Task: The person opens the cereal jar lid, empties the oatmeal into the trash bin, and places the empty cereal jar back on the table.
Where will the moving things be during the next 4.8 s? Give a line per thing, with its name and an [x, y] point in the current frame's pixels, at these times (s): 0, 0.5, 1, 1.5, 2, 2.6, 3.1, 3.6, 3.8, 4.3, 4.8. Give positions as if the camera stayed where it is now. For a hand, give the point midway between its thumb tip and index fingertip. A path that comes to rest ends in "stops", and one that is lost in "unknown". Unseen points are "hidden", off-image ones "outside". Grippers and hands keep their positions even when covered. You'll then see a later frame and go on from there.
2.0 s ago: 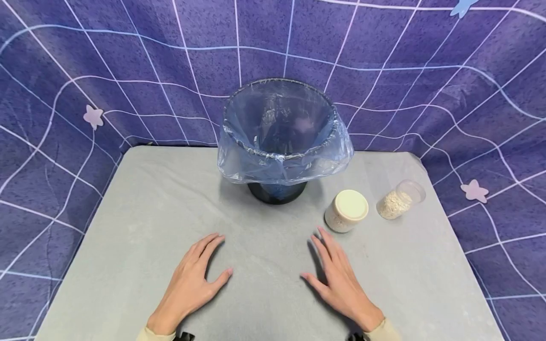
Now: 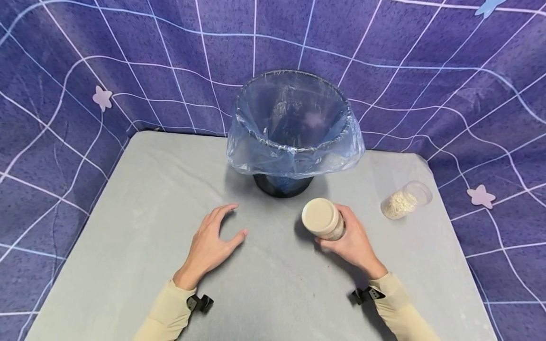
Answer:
clear jar of oatmeal: [329, 224] [305, 228] [291, 229] [286, 231] [281, 235] [278, 238] [276, 241] stops
round beige jar lid: [318, 215] [290, 221] [274, 224] [268, 226] [261, 231] [259, 236] stops
left hand: [236, 218] [233, 217] [233, 215] [240, 216] [260, 225] [268, 230] stops
right hand: [318, 224] [295, 229] [283, 231] [279, 233] [274, 236] [268, 239] [266, 242] [263, 240] stops

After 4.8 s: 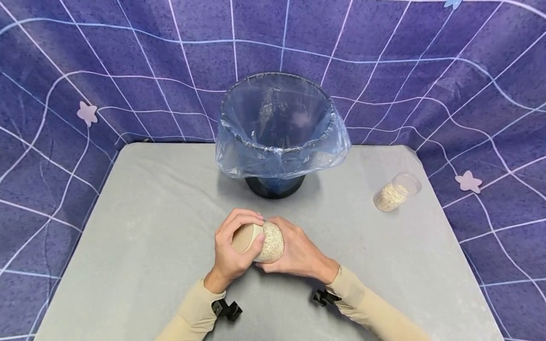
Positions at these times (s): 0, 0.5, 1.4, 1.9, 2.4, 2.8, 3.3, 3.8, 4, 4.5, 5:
left hand: [257, 231] [257, 224] [261, 224] [262, 239] [264, 240] [264, 238] [264, 234] [264, 230] [264, 228] [263, 226] [259, 240]

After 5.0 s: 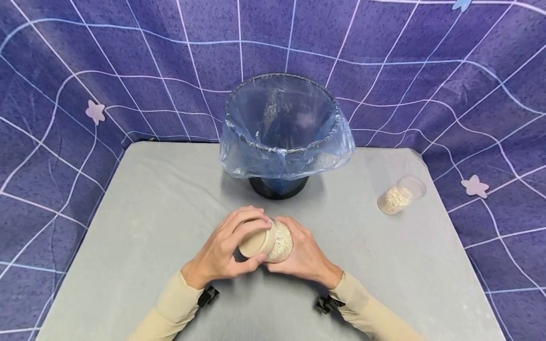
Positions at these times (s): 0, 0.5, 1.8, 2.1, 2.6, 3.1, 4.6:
left hand: [262, 240] [267, 244] [269, 230] [268, 226] [270, 229] [265, 239] [270, 235]

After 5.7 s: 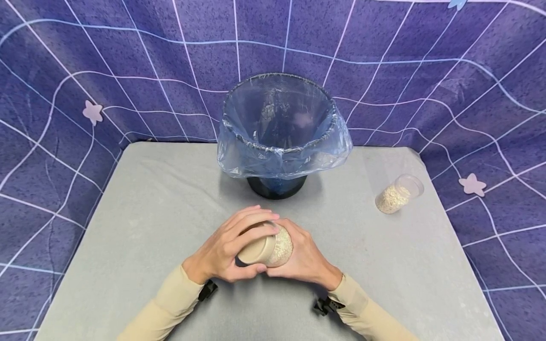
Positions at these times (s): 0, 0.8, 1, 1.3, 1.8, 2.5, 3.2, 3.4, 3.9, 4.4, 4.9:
round beige jar lid: [255, 246] [257, 242] [258, 240] [259, 236] [260, 233] [257, 237] [255, 237] [254, 235] [254, 234] stops
left hand: [266, 247] [265, 238] [267, 232] [266, 228] [267, 223] [262, 240] [262, 231] [261, 229] [260, 226] [258, 224] [254, 221]

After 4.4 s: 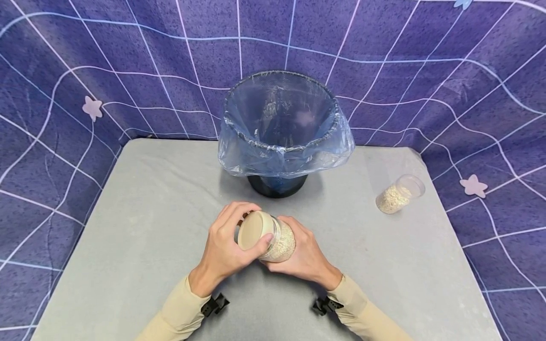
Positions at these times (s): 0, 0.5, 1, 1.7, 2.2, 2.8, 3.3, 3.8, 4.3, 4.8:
clear jar of oatmeal: [276, 240] [275, 238] [274, 238] [279, 238] [284, 236] [291, 233] [297, 229] [306, 223] [314, 216] [323, 211]
round beige jar lid: [253, 231] [252, 230] [244, 231] [234, 237] [227, 243] [221, 246] [219, 247] [220, 248] stops
left hand: [259, 223] [255, 220] [244, 218] [236, 228] [230, 237] [224, 242] [223, 244] [224, 245] [226, 246] [220, 238]
right hand: [264, 242] [265, 241] [265, 242] [269, 240] [272, 238] [280, 236] [286, 232] [294, 226] [302, 220] [310, 216]

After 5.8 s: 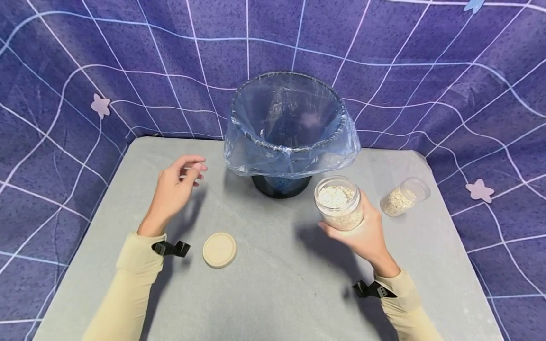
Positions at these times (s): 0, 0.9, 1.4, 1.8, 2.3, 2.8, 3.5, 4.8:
clear jar of oatmeal: [340, 204] [355, 179] [355, 174] [357, 171] [360, 160] [363, 144] [365, 126] [351, 91]
left hand: [197, 161] [219, 109] [228, 102] [229, 105] [227, 111] stops
right hand: [325, 207] [341, 182] [341, 177] [343, 175] [346, 166] [349, 152] [351, 136] [340, 105]

